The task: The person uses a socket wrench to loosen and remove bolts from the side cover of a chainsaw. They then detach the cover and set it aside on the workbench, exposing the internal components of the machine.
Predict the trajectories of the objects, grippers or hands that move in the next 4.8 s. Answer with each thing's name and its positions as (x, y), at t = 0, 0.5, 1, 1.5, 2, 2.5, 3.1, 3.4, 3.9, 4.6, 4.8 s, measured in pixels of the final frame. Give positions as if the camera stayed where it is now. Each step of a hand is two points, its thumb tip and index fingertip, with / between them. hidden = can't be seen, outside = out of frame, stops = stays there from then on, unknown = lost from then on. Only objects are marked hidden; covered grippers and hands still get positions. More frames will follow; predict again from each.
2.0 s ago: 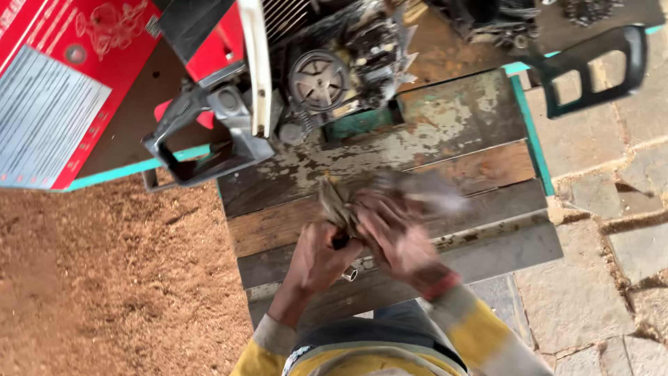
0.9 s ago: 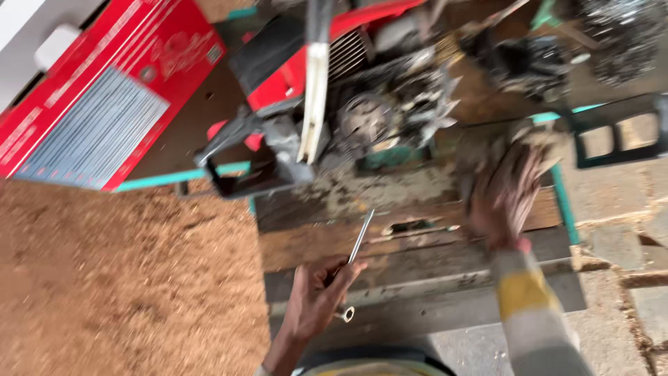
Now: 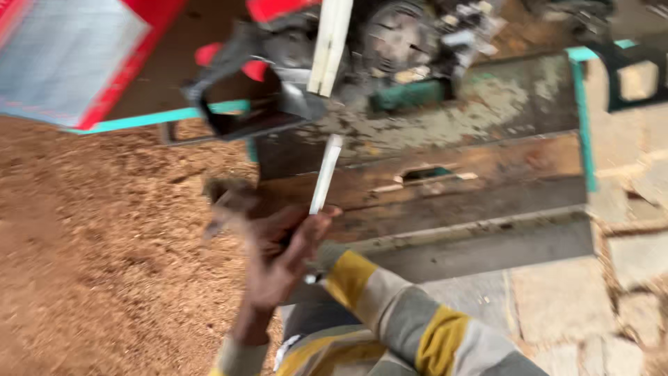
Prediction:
dirty beige rag: (228, 202) (543, 235) (342, 290) (530, 257) (491, 152) (497, 132) outside outside stops
steel socket wrench with screwdriver blade: (318, 204) (388, 212) (388, 190) (398, 184) hidden hidden (511, 139) (506, 128) (560, 117) (619, 230) (607, 203)
left hand: (319, 225)/(330, 228) (388, 222)/(392, 223) (391, 203)/(393, 199) (403, 199)/(402, 186) (474, 155)/(473, 134) (567, 101)/(570, 91) (505, 181)/(514, 148) (506, 167)/(501, 160) (535, 158)/(552, 124) (462, 197)/(463, 210) (447, 169)/(449, 189)
right hand: (291, 223)/(284, 196) (503, 230)/(515, 202) (338, 318)/(322, 300) (532, 245)/(528, 237) (564, 155)/(588, 124) (546, 149)/(581, 110) outside outside (563, 204)/(535, 198) (608, 169)/(575, 176) (579, 159)/(546, 176)

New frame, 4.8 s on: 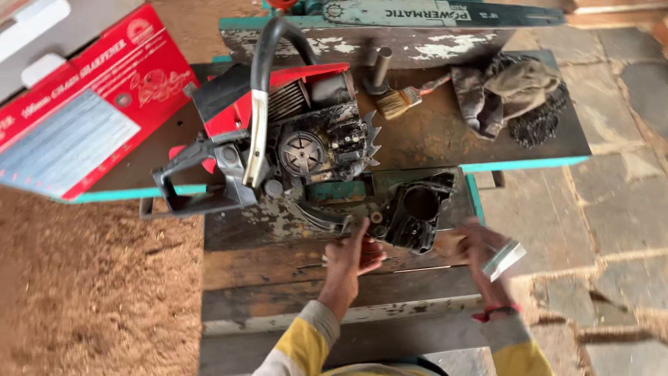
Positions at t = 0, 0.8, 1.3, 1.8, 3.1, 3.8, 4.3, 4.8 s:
steel socket wrench with screwdriver blade: (499, 258) (463, 206) (456, 229) (467, 232) (506, 272) (493, 249) (490, 237) (499, 240)
black chainsaw side cover with hand guard: (391, 216) (365, 228) (368, 243) (339, 246) (403, 182) (405, 186) (414, 179) (416, 179)
left hand: (364, 224)/(370, 241) (348, 221)/(371, 253) (364, 237)/(370, 259) (351, 262)/(342, 254) (454, 172)/(451, 169) (460, 167)/(459, 163) (477, 168)/(468, 169) (484, 168)/(477, 163)
right hand: (474, 222)/(456, 235) (446, 201)/(454, 200) (440, 217)/(446, 216) (457, 227)/(459, 210) (519, 285)/(514, 279) (498, 263)/(497, 257) (506, 253)/(504, 251) (511, 260)/(515, 256)

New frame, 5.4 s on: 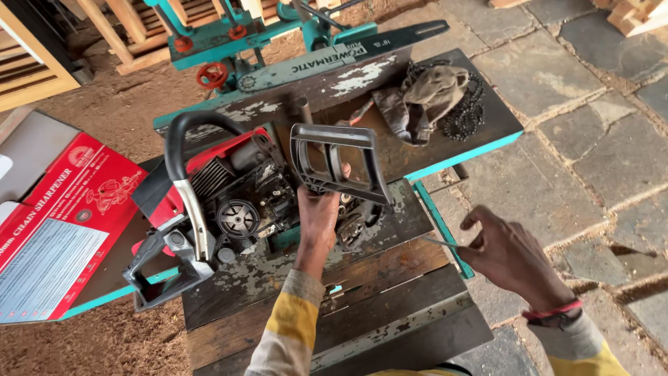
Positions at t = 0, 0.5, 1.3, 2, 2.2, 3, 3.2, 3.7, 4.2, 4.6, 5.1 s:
steel socket wrench with screwdriver blade: (454, 247) (423, 215) (394, 223) (428, 205) (413, 217) (406, 216) (429, 206) (418, 208) (414, 212) (433, 200) (454, 210)
left hand: (348, 174)/(336, 168) (343, 177)/(339, 173) (350, 161)/(352, 171) (351, 161)/(354, 166) (351, 162)/(353, 166) (348, 160)/(353, 163) (346, 160)/(352, 163) (343, 159)/(344, 170) (345, 162)/(347, 166) (336, 162)/(332, 155) (333, 164)/(336, 179)
right hand: (457, 247)/(467, 227) (426, 229)/(429, 217) (401, 235)/(396, 221) (439, 211)/(437, 209) (430, 219)/(426, 217) (430, 217)/(426, 216) (438, 210)/(435, 211) (433, 212)/(434, 211) (431, 216)/(434, 216) (447, 205)/(450, 206) (463, 213)/(462, 216)

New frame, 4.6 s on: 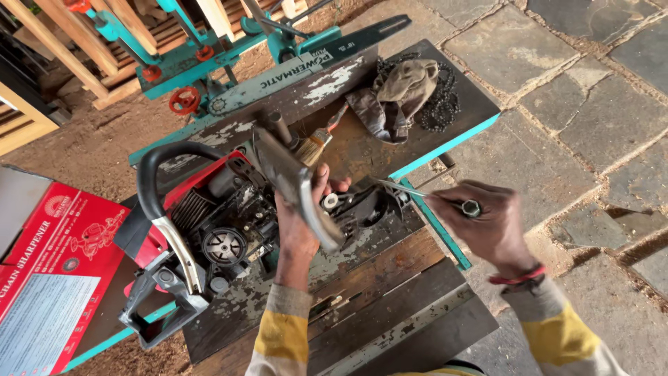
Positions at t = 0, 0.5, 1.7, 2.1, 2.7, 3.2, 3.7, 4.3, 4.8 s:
steel socket wrench with screwdriver blade: (423, 195) (444, 203) (403, 227) (421, 215) (418, 219) (412, 233) (471, 225) (418, 221) (432, 217)
black chainsaw side cover with hand guard: (330, 201) (329, 209) (337, 220) (335, 222) (331, 223) (326, 220) (321, 219) (309, 226) (311, 227)
left hand: (320, 170)/(315, 163) (316, 173)/(322, 187) (349, 195)/(345, 198) (347, 196)/(342, 199) (338, 195)/(341, 200) (315, 192)/(321, 192) (311, 189)/(314, 191) (304, 208)/(310, 210) (298, 213)/(307, 209)
right hand: (437, 200)/(440, 200) (454, 206)/(454, 208) (422, 230)/(418, 224) (425, 229)/(423, 221) (427, 234)/(422, 229) (426, 245)/(422, 236) (455, 223)/(449, 216) (433, 228)/(423, 220) (436, 227)/(427, 220)

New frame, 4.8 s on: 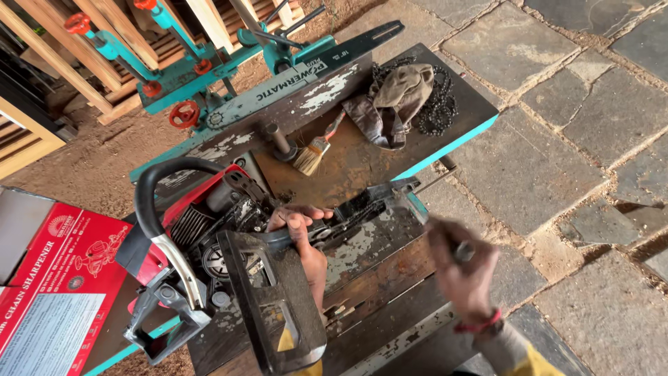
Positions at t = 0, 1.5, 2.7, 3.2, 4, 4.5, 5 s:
steel socket wrench with screwdriver blade: (430, 221) (434, 231) (411, 229) (406, 227) (392, 232) (443, 224) (439, 236)
left hand: (295, 225)/(303, 220) (251, 224)/(277, 224) (275, 219)/(299, 225) (272, 218)/(295, 223) (276, 218)/(300, 224) (273, 220)/(297, 225) (268, 220)/(288, 222)
right hand: (435, 232)/(426, 225) (445, 248)/(439, 236) (419, 247)/(420, 222) (406, 253)/(409, 223) (403, 257)/(405, 226) (444, 242)/(441, 221) (462, 252)/(456, 236)

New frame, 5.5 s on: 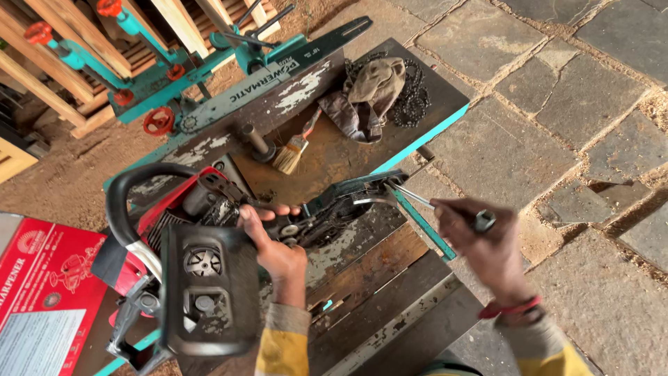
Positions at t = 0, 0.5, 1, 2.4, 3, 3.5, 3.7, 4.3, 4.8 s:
steel socket wrench with screwdriver blade: (433, 206) (437, 193) (429, 196) (445, 209) (422, 218) (412, 234) (410, 207) (417, 204) (382, 235)
black chainsaw side cover with hand guard: (287, 232) (279, 214) (274, 204) (268, 208) (273, 210) (284, 205) (296, 204) (299, 211) (289, 212)
left hand: (246, 211)/(265, 218) (250, 177)/(264, 190) (247, 159)/(260, 179) (228, 176)/(245, 187) (230, 184)/(250, 195) (248, 176)/(264, 191) (262, 172)/(276, 190) (267, 181)/(277, 194) (262, 183)/(266, 188)
right hand: (445, 215)/(439, 208) (449, 197)/(446, 191) (441, 195)/(439, 192) (458, 216)/(452, 213) (434, 230)/(429, 221) (427, 239)/(421, 232) (418, 217)/(411, 213) (423, 202)/(415, 200) (387, 238)/(380, 234)

